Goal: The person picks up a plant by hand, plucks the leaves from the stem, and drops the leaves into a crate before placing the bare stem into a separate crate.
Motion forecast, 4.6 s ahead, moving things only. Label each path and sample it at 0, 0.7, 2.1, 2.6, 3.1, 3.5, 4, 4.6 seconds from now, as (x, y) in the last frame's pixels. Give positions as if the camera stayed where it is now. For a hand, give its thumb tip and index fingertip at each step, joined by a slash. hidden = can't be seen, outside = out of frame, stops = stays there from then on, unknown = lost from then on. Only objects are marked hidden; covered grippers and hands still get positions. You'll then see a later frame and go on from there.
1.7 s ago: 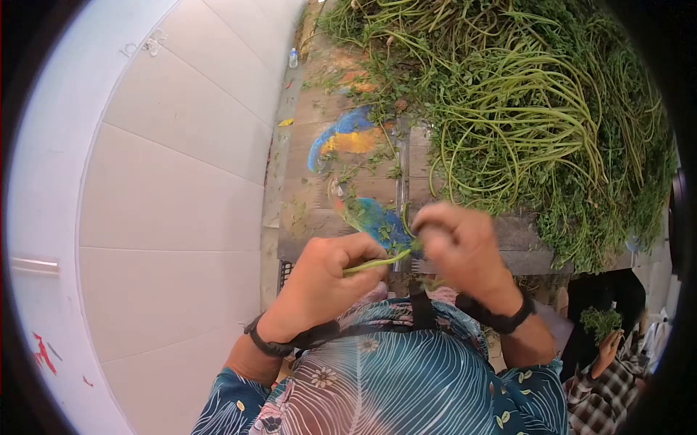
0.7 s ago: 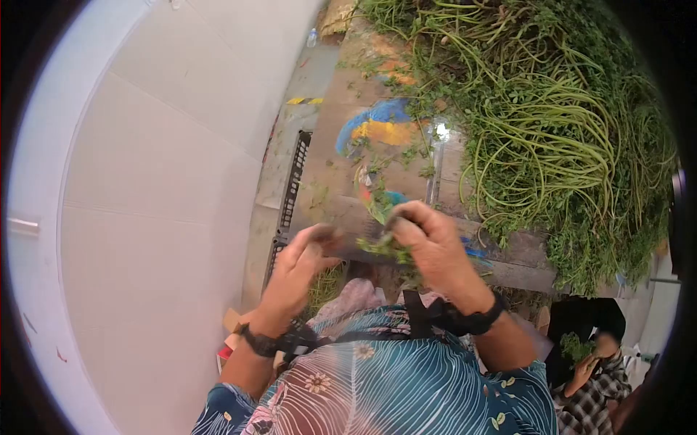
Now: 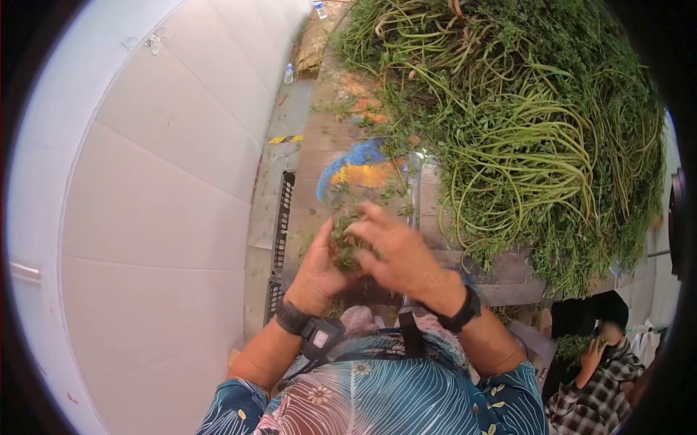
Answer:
handful of plucked leaves: (346, 248) (302, 209) hidden hidden hidden hidden hidden hidden
small heap of leaf scraps: (354, 202) (354, 202) (385, 212) (367, 210) (370, 187) (366, 211) (366, 211) (373, 201)
thin bare stalk piece: hidden hidden hidden hidden hidden (468, 249) (444, 260) hidden
left hand: (332, 217)/(356, 221) (303, 206)/(307, 200) (386, 256)/(400, 227) (369, 206)/(368, 192) (407, 201)/(404, 199) (445, 253)/(450, 247) (347, 183)/(353, 186) (395, 253)/(395, 203)
right hand: (362, 253)/(356, 230) (436, 265)/(439, 241) (436, 268)/(433, 252) (448, 277)/(447, 270) (451, 279)/(451, 266) (486, 247)/(474, 240) (474, 259)/(460, 259) (458, 275)/(457, 266)

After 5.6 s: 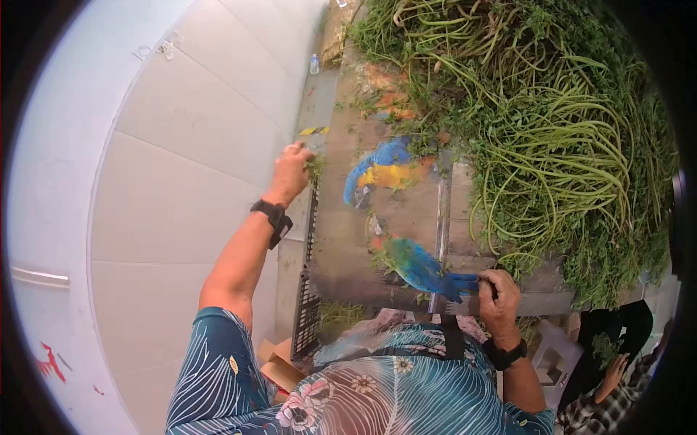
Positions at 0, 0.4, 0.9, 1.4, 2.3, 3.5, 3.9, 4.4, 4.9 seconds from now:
bunch of long leafy green stems: hidden hidden hidden hidden (575, 194) (567, 212) (570, 208) (561, 212) (570, 221)
left hand: (310, 168)/(313, 158) (433, 312)/(463, 280) (441, 168)/(452, 144) (357, 201)/(368, 171) (564, 193)/(568, 181) (590, 200)/(594, 192) (588, 196)/(600, 187) (566, 203)/(581, 192) (572, 208)/(583, 204)
right hand: (485, 283)/(484, 276) (486, 282)/(486, 276) (488, 284)/(487, 277) (487, 284)/(487, 277) (490, 287)/(492, 278) (596, 220)/(584, 203) (608, 209)/(595, 199) (604, 221)/(589, 204) (594, 243)/(589, 240)

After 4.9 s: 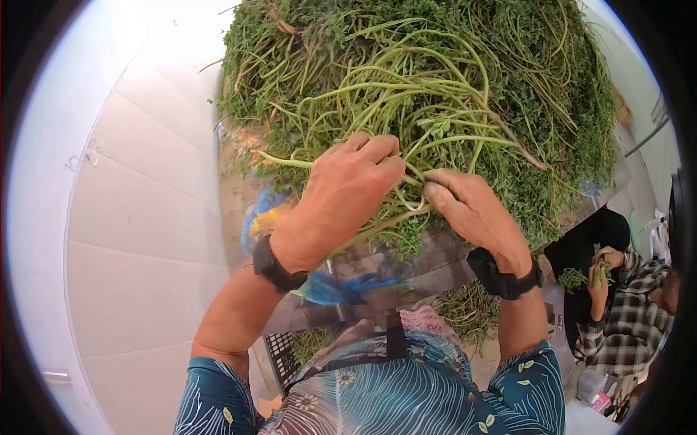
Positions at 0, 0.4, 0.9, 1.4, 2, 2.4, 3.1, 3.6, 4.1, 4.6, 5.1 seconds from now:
bunch of long leafy green stems: (390, 190) (390, 199) (386, 198) (395, 194) (314, 172) (299, 197) (372, 227) (374, 226) (375, 224) (382, 227) (377, 230)
left hand: (385, 178)/(393, 168) (378, 194)/(386, 185) (397, 191)/(400, 186) (406, 186)/(406, 173) (118, 131)/(132, 129) (172, 139)/(172, 115) (404, 225)/(416, 218) (408, 238)/(415, 232) (422, 219)/(423, 209) (422, 224)/(417, 214) (406, 222)/(403, 208)
right hand: (432, 196)/(437, 194) (431, 208)/(429, 207) (418, 192)/(410, 186) (449, 162)/(438, 164) (459, 189)/(456, 177) (455, 194)/(452, 178) (449, 232)/(444, 219) (462, 204)/(456, 197) (448, 228)/(442, 217) (452, 214)/(449, 215) (473, 242)/(475, 226)

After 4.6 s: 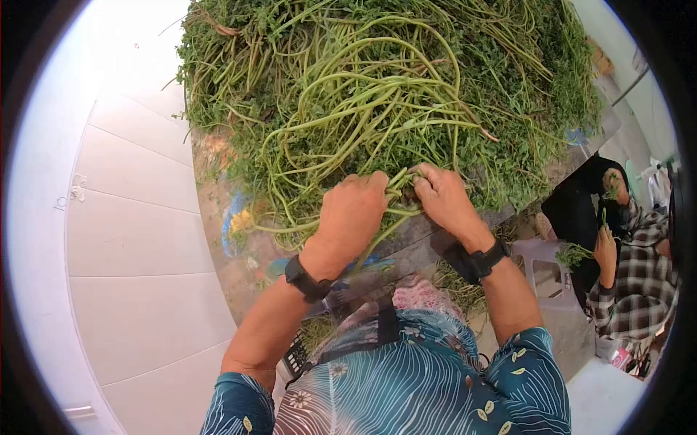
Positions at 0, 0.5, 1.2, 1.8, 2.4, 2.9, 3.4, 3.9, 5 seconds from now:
bunch of long leafy green stems: (343, 207) (335, 211) (341, 216) (272, 202) (145, 186) (154, 236) (90, 265) (72, 188) (227, 256)
left hand: (385, 198)/(377, 187) (366, 197)/(358, 184) (392, 216)/(384, 210) (190, 146)/(208, 150) (68, 230)/(60, 238) (58, 250)/(65, 251) unknown
right hand: (418, 181)/(416, 183) (443, 208)/(442, 190) (422, 196)/(421, 186) (400, 223)/(393, 213) (416, 179)/(413, 168) (411, 196)/(406, 174) (352, 178)/(339, 159) (351, 181)/(335, 166) (278, 278)/(284, 260)

